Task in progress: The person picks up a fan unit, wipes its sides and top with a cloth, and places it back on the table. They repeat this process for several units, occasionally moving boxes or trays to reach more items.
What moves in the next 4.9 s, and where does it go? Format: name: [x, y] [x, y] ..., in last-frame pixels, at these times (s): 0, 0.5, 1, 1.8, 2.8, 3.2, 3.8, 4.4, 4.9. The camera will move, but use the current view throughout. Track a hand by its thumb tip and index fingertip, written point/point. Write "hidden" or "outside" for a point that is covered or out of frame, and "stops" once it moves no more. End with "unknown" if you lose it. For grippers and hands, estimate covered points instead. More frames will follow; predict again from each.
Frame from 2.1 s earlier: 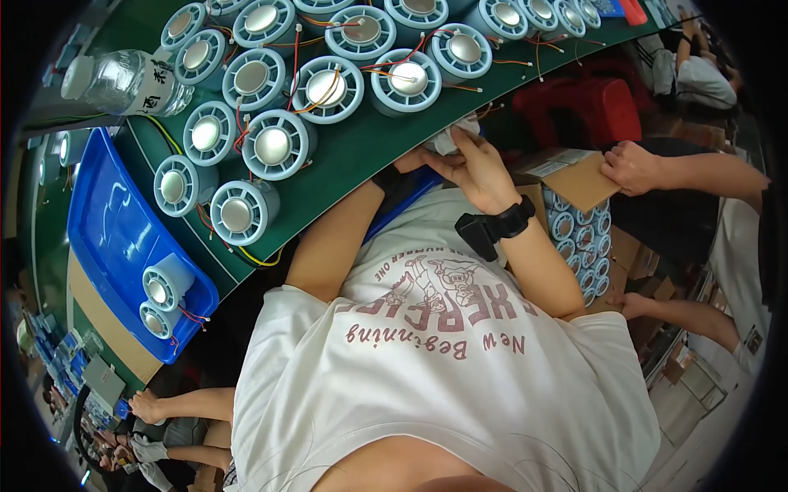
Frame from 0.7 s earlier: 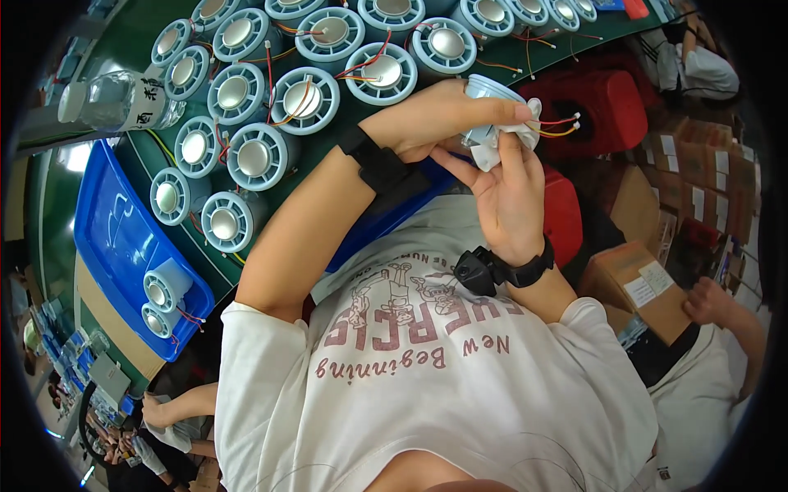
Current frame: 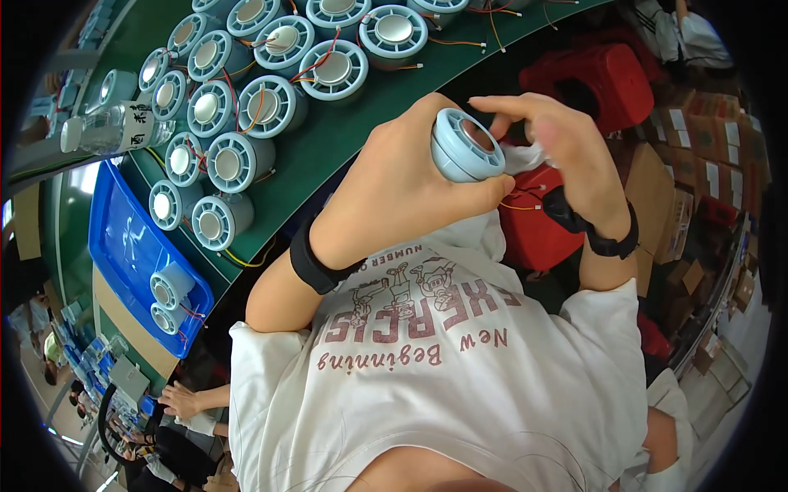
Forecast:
light blue cylindrical fan unit: [465, 148] [472, 130] [444, 163] [419, 168] [433, 184] [437, 179] [442, 174] [449, 184] [448, 175]
white wiping cloth: [524, 156] [542, 104] [475, 77] [546, 127] [521, 196] [489, 180] [488, 185] [490, 198] [493, 188]
left hand: [503, 192]/[467, 138] [487, 191]/[435, 64] [483, 204]/[428, 75] [443, 197]/[382, 73] [463, 213]/[372, 87] [461, 207]/[371, 90] [454, 198]/[383, 90] [456, 206]/[382, 94] [462, 200]/[384, 85]
right hand: [535, 142]/[504, 106] [493, 155]/[475, 59] [533, 126]/[533, 84] [584, 110]/[550, 91] [498, 199]/[543, 170] [465, 189]/[481, 178] [474, 185]/[481, 170] [475, 199]/[490, 177] [474, 190]/[489, 167]

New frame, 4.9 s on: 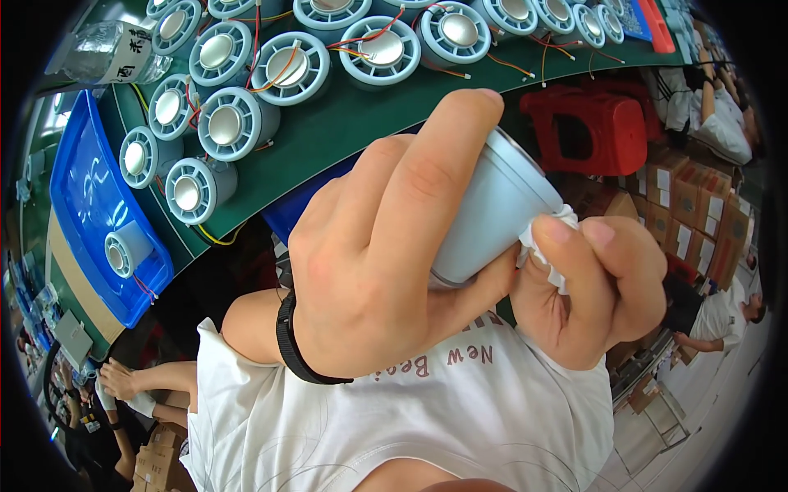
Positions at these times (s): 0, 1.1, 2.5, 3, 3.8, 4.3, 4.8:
light blue cylindrical fan unit: [491, 207] [477, 187] [452, 166] [427, 150] [435, 189] [357, 193] [296, 224]
white wiping cloth: [548, 241] [583, 257] [525, 197] [650, 86] [513, 150] [365, 163] [378, 186]
left hand: [484, 228]/[467, 97] [475, 226]/[473, 69] [452, 196]/[441, 72] [441, 181]/[416, 37] [429, 217]/[439, 82] [384, 232]/[316, 98] [309, 251]/[173, 144]
right hand: [529, 237]/[549, 219] [578, 267]/[633, 207] [514, 172]/[511, 119] [652, 77]/[653, 51] [440, 246]/[439, 99] [449, 236]/[365, 284] [293, 265]/[275, 127]

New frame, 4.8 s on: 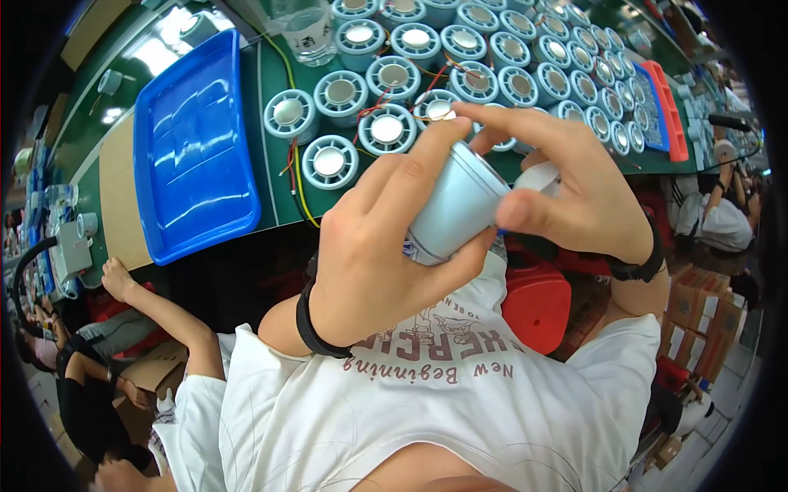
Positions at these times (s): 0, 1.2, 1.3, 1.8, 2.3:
light blue cylindrical fan unit: [456, 203] [216, 147] stops
white wiping cloth: [538, 182] [410, 36] [397, 26] [447, 256] hidden
blue plastic tray: hidden [430, 219] [430, 219] [430, 219] [442, 200]
left hand: [459, 221]/[448, 116] [193, 206]/[137, 201] [219, 225]/[158, 188] [473, 256]/[482, 222] [445, 268]/[470, 261]
right hand: [491, 204]/[483, 143] [241, 103]/[221, 91] [376, 2]/outside [510, 280]/[532, 251] [530, 265]/[527, 257]

